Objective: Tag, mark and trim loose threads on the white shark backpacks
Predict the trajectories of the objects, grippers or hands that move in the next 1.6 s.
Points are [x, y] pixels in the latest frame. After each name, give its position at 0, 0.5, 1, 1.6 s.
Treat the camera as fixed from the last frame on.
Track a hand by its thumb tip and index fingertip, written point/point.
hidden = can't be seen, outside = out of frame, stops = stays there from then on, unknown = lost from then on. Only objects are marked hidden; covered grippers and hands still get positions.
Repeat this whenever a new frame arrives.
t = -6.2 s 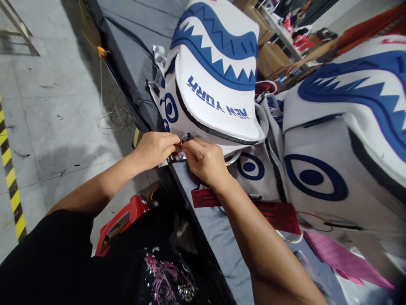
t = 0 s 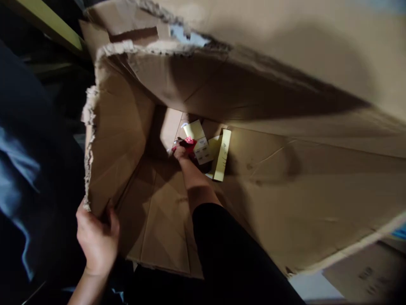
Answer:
open cardboard box: [216, 148] [221, 154] [206, 149] [280, 256]
left hand: [114, 203]/[87, 196] [114, 203]/[91, 196] [113, 203]/[90, 195] outside/[121, 301]

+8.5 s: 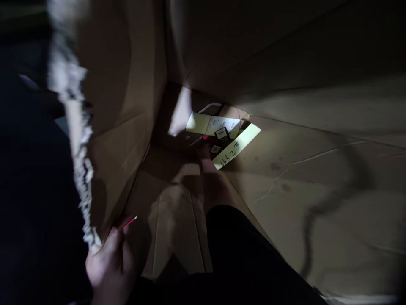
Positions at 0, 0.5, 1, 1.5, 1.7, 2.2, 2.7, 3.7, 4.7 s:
open cardboard box: [216, 144] [387, 276] hidden hidden hidden hidden hidden hidden hidden
hang tag with red string: [213, 147] [269, 210] outside outside hidden hidden hidden hidden hidden
left hand: [120, 232]/[125, 221] [116, 248]/[126, 237] unknown

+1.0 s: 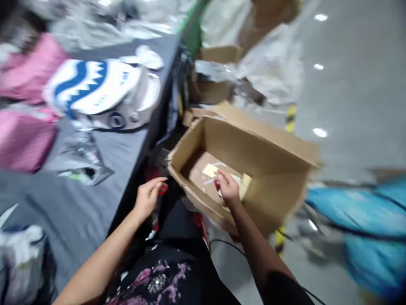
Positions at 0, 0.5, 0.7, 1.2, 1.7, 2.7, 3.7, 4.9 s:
white shark backpack: [105, 93] [105, 93] [112, 110] [106, 123] [106, 146] [106, 147] [103, 148] [102, 149]
hang tag with red string: [218, 186] [152, 201] [165, 139] hidden hidden hidden hidden hidden
clear plastic bag of tags: [82, 159] [82, 159] [82, 159] [65, 188] [37, 232] [0, 269] stops
left hand: [160, 182]/[166, 179] [128, 206]/[123, 191] [123, 186]/[116, 171] [87, 203]/[77, 196] [75, 235]/[62, 236] stops
right hand: [218, 171]/[214, 169] [136, 174]/[136, 173] [143, 130]/[146, 133] [116, 164]/[122, 164] [126, 191]/[131, 190] [119, 194]/[130, 187] [118, 194]/[127, 190] [115, 197]/[127, 190]

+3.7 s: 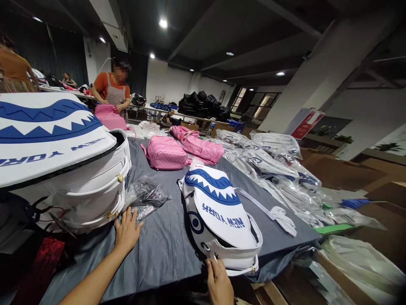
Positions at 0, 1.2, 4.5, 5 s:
hang tag with red string: hidden hidden [212, 259] [203, 277]
left hand: [138, 222]/[135, 210] [139, 222]/[136, 210] [211, 266]/[208, 265] [207, 258]/[208, 259]
right hand: [209, 261]/[204, 263] [208, 261]/[204, 263] [212, 264]/[210, 267] [214, 257]/[212, 261]

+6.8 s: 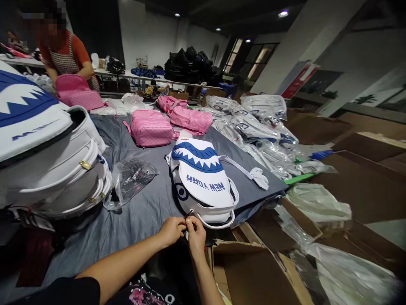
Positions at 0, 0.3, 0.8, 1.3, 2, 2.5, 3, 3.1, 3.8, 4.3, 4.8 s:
white shark backpack: [202, 180] [201, 180] [200, 183] [202, 181] [201, 183] [198, 180] [204, 183] [208, 176] [205, 171] stops
stack of white shark backpacks: [51, 148] [51, 148] [51, 148] [51, 148] [51, 148] [51, 148] [17, 145] [13, 141] outside stops
hang tag with red string: [187, 234] [182, 236] [174, 239] [172, 238] [168, 240] [160, 245] [130, 237] [130, 237] [130, 237] [130, 237] hidden
green thread snips: hidden hidden hidden hidden hidden hidden hidden hidden [113, 185] [120, 188] [128, 191]
left hand: [184, 226]/[187, 229] [185, 226]/[188, 226] [184, 223]/[186, 222] [183, 223]/[184, 222] [183, 222]/[184, 223] [181, 218]/[181, 213] [95, 209]/[110, 197] [90, 209]/[106, 197] [92, 202]/[95, 192] [128, 191]/[126, 190] [125, 194]/[115, 184]
right hand: [188, 219]/[187, 221] [187, 219]/[187, 220] [187, 217]/[187, 218] [186, 218]/[186, 219] [184, 217]/[187, 218] [185, 217]/[188, 219] [179, 200]/[190, 190] [188, 196]/[199, 188] [138, 199]/[138, 198] [129, 194]/[132, 191] [132, 196]/[133, 194]

